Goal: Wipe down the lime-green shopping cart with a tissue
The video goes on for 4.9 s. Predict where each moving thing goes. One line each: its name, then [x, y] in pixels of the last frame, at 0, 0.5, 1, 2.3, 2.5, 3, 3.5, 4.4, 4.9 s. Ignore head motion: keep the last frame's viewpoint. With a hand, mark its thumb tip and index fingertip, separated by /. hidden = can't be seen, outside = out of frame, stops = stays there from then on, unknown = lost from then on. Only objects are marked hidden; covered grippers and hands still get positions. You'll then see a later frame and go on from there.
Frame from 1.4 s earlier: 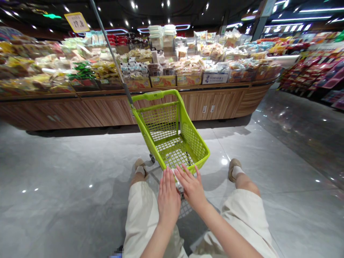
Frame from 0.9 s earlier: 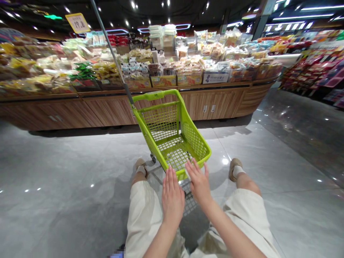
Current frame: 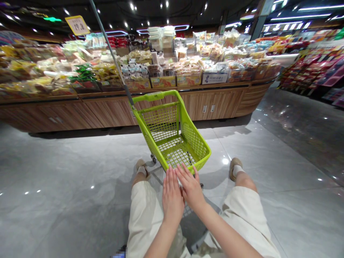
white tissue: [178, 173] [200, 162] [196, 160] [203, 154] [190, 169] [205, 154] [202, 156] [193, 169] [207, 153]
right hand: [185, 184]/[174, 170] [207, 171]/[198, 156] [209, 172]/[196, 157] [213, 168]/[204, 152] [197, 177]/[188, 161] [213, 167]/[204, 151] [211, 168]/[201, 153] [198, 175]/[189, 160] [216, 163]/[207, 150]

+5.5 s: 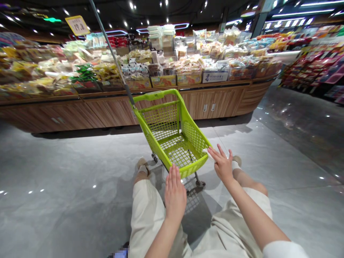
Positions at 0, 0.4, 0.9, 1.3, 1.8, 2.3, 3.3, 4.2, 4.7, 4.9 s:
lime-green shopping cart: [173, 136] [173, 136] [174, 136] [174, 141] [180, 141] [193, 140] [205, 140] stops
white tissue: [207, 152] [181, 173] [208, 154] [199, 178] [178, 188] [201, 156] [190, 169] [215, 152] [216, 151] [201, 166]
left hand: [179, 185]/[177, 168] [180, 185]/[177, 168] [183, 184]/[179, 168] [169, 188]/[156, 176] [144, 169]/[134, 158] [187, 185]/[186, 168] [190, 184]/[187, 166] [193, 185]/[189, 167] stops
right hand: [217, 163]/[206, 150] [189, 180]/[177, 167] [220, 161]/[208, 152] [210, 184]/[196, 173] [186, 187]/[174, 180] [206, 161]/[198, 150] [200, 172]/[188, 165] [222, 157]/[211, 147] [226, 156]/[214, 146] [210, 169]/[197, 159]

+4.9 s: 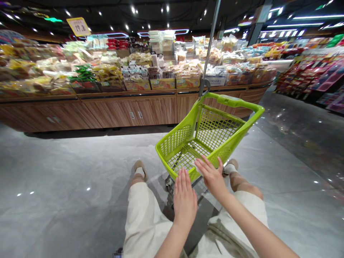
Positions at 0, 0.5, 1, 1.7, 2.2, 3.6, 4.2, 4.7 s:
white tissue: [198, 168] [210, 157] [215, 153] [211, 158] [216, 154] [196, 172] [208, 162] [205, 168]
right hand: [207, 171]/[194, 161] [218, 162]/[206, 151] [223, 158]/[211, 147] [218, 162]/[208, 150] [224, 160]/[212, 147] [208, 175]/[193, 164] [218, 166]/[205, 154] [213, 170]/[199, 160]

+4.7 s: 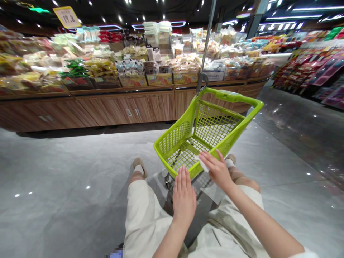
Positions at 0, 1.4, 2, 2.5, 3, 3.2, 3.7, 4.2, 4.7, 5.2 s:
white tissue: [204, 164] [193, 170] [189, 171] [192, 173] [195, 170] [198, 168] [193, 173] [189, 173] [191, 174] [199, 168]
right hand: [212, 166]/[199, 156] [203, 172]/[190, 162] [198, 176]/[186, 166] [200, 174]/[188, 164] [203, 171]/[191, 161] [207, 168]/[194, 160] [204, 174]/[190, 164] [199, 177]/[186, 167] [200, 175]/[188, 165] [207, 170]/[194, 158]

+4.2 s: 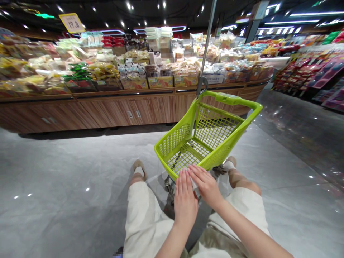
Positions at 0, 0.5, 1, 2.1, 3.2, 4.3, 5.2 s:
white tissue: [190, 176] [191, 176] [200, 171] [213, 155] [213, 157] [206, 164] [213, 157]
right hand: [199, 180]/[187, 169] [201, 178]/[188, 168] [207, 172]/[194, 160] [221, 160]/[210, 146] [221, 162]/[209, 148] [214, 168]/[201, 154] [220, 162]/[208, 149]

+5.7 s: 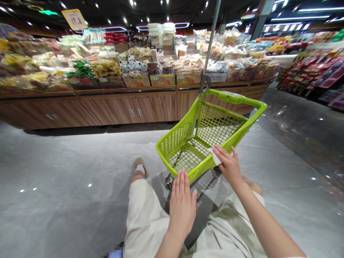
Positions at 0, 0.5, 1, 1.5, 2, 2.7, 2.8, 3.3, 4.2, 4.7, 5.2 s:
lime-green shopping cart: [203, 141] [202, 141] [202, 141] [202, 141] [202, 141] [202, 142] [202, 142] [197, 148] [197, 151] stops
white tissue: [215, 156] [215, 156] [215, 155] [218, 155] [216, 155] [188, 177] [187, 176] [213, 164] [222, 164] [221, 163] [218, 157]
left hand: [192, 190]/[187, 173] [192, 191]/[187, 173] [192, 191]/[187, 173] [192, 191]/[187, 173] [191, 191]/[187, 173] [189, 190]/[186, 173] [187, 190]/[185, 172] [176, 190]/[173, 180] [223, 183]/[221, 164] [221, 182]/[221, 164] [221, 182]/[216, 161]
right hand: [222, 162]/[210, 148] [221, 162]/[210, 149] [223, 160]/[211, 147] [224, 158]/[213, 146] [223, 159]/[212, 146] [200, 179]/[187, 169] [199, 181]/[185, 172] [221, 169]/[209, 155] [223, 171]/[214, 157] [225, 168]/[217, 159] [226, 163]/[217, 154]

